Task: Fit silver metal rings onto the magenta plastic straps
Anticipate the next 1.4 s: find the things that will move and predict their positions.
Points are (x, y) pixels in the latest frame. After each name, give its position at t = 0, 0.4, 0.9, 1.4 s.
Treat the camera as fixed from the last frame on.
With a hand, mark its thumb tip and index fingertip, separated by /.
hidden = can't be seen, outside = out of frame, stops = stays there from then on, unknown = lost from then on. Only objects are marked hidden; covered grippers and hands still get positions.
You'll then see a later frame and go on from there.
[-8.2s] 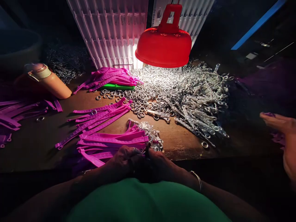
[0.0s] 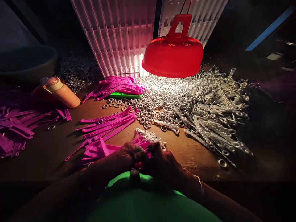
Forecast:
magenta plastic strap: (138, 164) (141, 166) (141, 158) (148, 157)
left hand: (150, 152)/(146, 163) (150, 152)/(149, 160) (152, 145)/(142, 151) (144, 144)/(144, 151)
right hand: (144, 164)/(145, 154) (144, 163)/(142, 154) (144, 150)/(143, 151) (164, 118)/(164, 119)

